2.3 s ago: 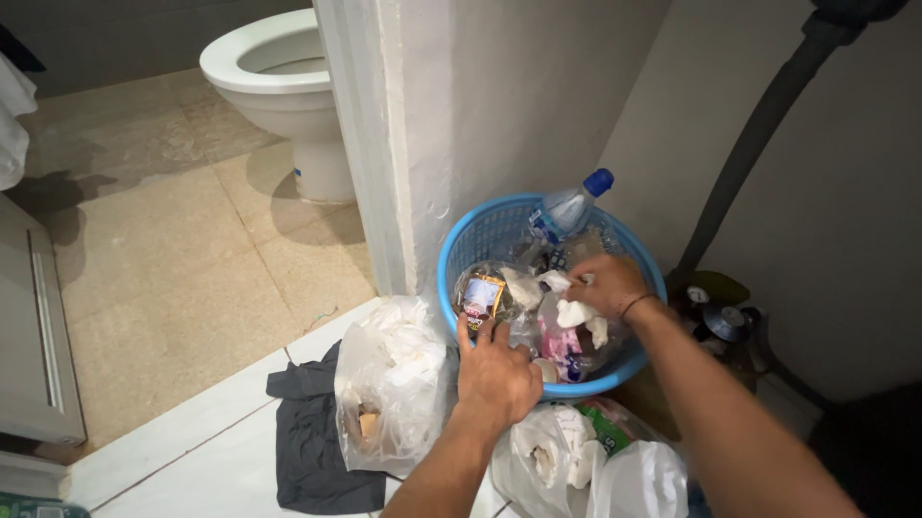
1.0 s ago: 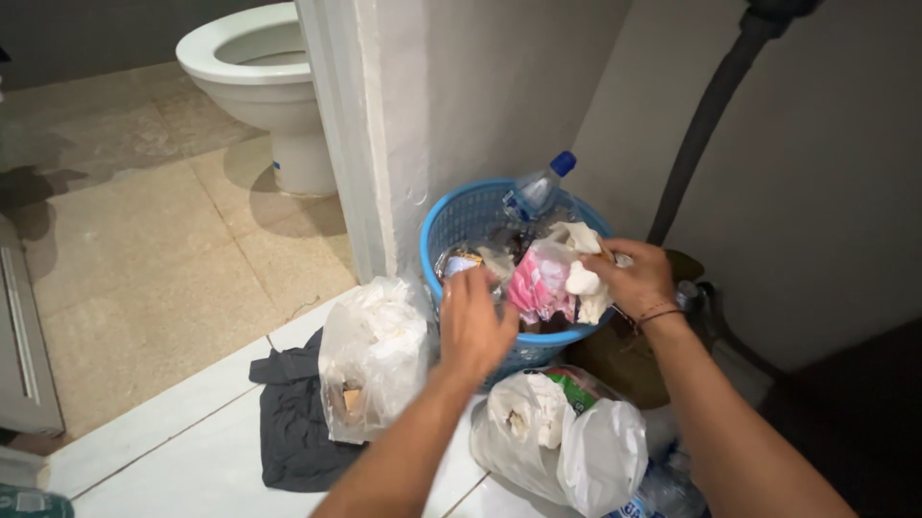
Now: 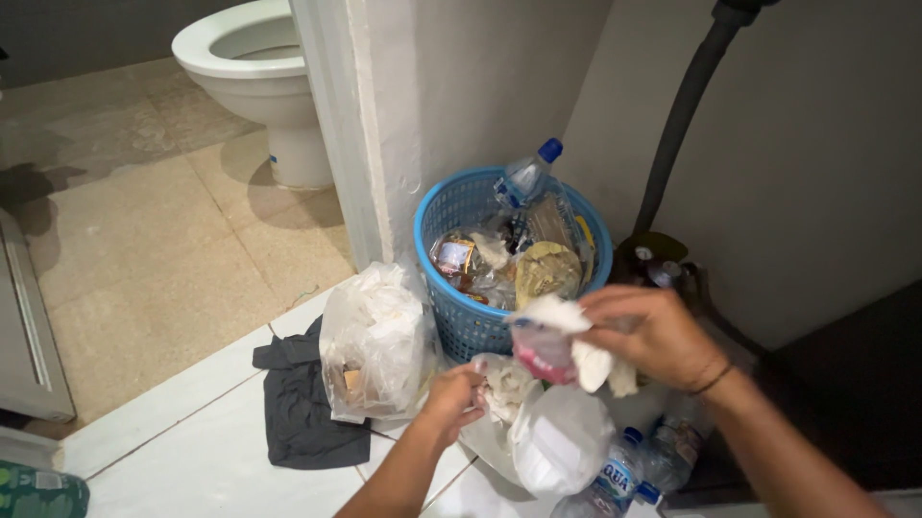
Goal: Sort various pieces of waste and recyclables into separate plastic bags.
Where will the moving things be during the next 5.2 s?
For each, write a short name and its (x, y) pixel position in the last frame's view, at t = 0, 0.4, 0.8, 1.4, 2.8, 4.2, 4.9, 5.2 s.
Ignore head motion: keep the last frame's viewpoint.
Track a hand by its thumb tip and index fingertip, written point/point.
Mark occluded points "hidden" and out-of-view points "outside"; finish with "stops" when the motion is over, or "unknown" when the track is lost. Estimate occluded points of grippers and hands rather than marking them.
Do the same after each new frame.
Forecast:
white plastic bag of mixed wrappers: (540, 429) (530, 443) (522, 430) (514, 421) (521, 411) (530, 414) (535, 424) (541, 416)
pink wrapper with crumpled white tissues: (565, 344) (499, 393) (488, 398) (478, 398) (470, 391) hidden (487, 410) (486, 412)
left hand: (483, 373)/(486, 370) (474, 374)/(482, 380) (477, 374)/(476, 376) (462, 383)/(457, 378) (458, 379)/(449, 372) (498, 401)/(503, 380) (555, 439)/(549, 400) (542, 421)/(539, 395)
right hand: (585, 341)/(576, 323) (521, 399)/(512, 386) (497, 408)/(486, 403) (487, 403)/(477, 379) (483, 414)/(467, 382) (484, 444)/(478, 403) (509, 466)/(506, 403) (520, 401)/(502, 401)

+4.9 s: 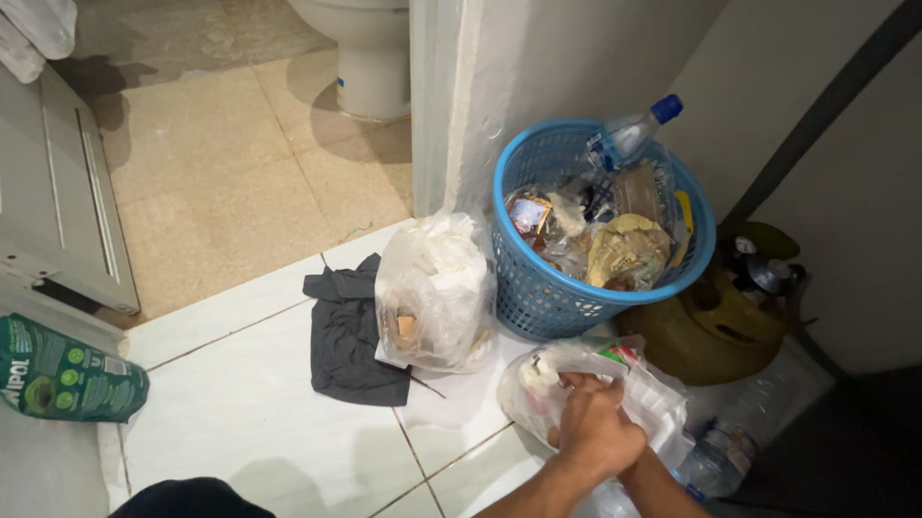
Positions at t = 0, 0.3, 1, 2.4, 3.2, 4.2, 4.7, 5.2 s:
white plastic bag of mixed wrappers: (594, 401) (602, 395) (575, 384) (592, 393) stops
left hand: (621, 422)/(617, 381) (611, 401)/(609, 374) (562, 363)/(559, 341) (544, 329)/(572, 272) (533, 348)/(563, 287) (537, 349)/(566, 290) (537, 353)/(567, 288) (559, 334)/(577, 263)
right hand: (554, 436)/(560, 374) (577, 375)/(556, 371) (519, 401)/(519, 375) (601, 276)/(594, 271) (575, 301)/(582, 288) (585, 302)/(581, 290) (577, 300)/(584, 290) (624, 313)/(625, 273)

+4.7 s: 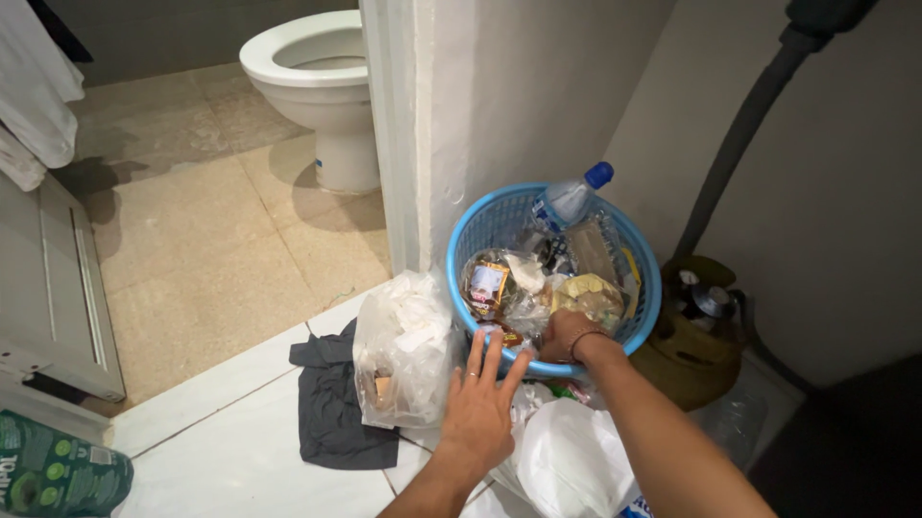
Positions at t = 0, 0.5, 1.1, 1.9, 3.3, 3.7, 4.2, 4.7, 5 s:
white plastic bag of mixed wrappers: (563, 452) (563, 452) (552, 475) (530, 438) stops
brown eggshell: hidden (569, 350) (534, 393) (497, 434) stops
crumpled gold snack wrappers: (487, 285) (487, 285) (487, 285) (487, 285) (513, 271) (479, 281) (487, 280) (509, 258) (537, 264)
left hand: (505, 418)/(526, 351) (524, 396)/(533, 327) (503, 407)/(488, 399) (512, 335)/(501, 340) (502, 348)/(494, 356) (501, 346)/(492, 355) (501, 346)/(494, 353) (503, 348)/(496, 355) (507, 340)/(501, 346)
right hand: (543, 358)/(551, 346) (576, 374)/(571, 337) (535, 414)/(541, 385) (558, 315)/(552, 302) (544, 258)/(539, 262) (482, 290)/(496, 266) (482, 292)/(506, 274) (511, 276)/(520, 253) (546, 265)/(555, 250)

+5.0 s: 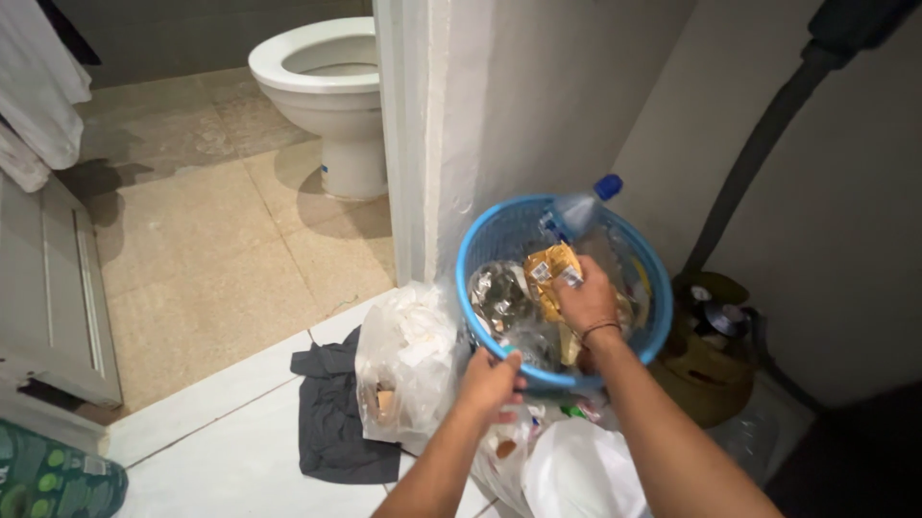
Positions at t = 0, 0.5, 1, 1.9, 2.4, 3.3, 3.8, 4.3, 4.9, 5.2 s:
white plastic bag of mixed wrappers: (559, 463) (559, 463) (574, 498) (594, 502) (600, 491) (608, 490) (607, 513) (589, 478) (597, 472) (596, 470)
crumpled gold snack wrappers: (552, 279) (596, 357) (613, 402) (525, 477) (530, 476) (538, 475) (543, 475) (521, 428) (530, 420) (543, 415)
left hand: (518, 356)/(512, 361) (530, 353)/(505, 362) (505, 432)/(496, 428) (525, 423)/(521, 421) (539, 424)/(534, 419) (537, 427)/(533, 401) (542, 438)/(534, 416) (553, 498)/(553, 450) (575, 459)/(553, 415) (631, 501)/(618, 450)
right hand: (558, 279)/(567, 263) (610, 366)/(610, 354) (635, 395)/(618, 383) (514, 434)/(517, 434) (515, 446)/(511, 428) (534, 471)/(522, 452) (566, 445)/(553, 424) (631, 475)/(648, 486) (645, 444)/(651, 431) (635, 433)/(640, 422)

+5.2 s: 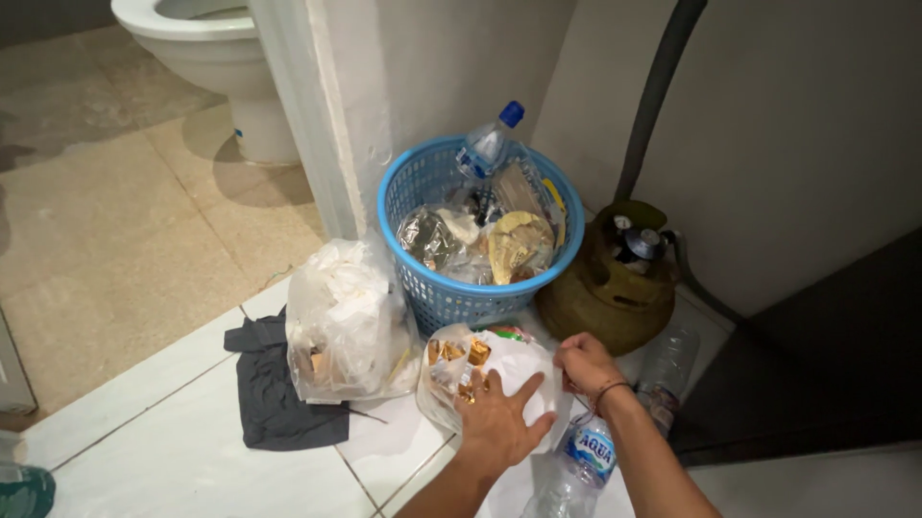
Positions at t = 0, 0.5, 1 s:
right hand: (559, 356)/(564, 345) (564, 375)/(565, 364) (553, 374)/(547, 363)

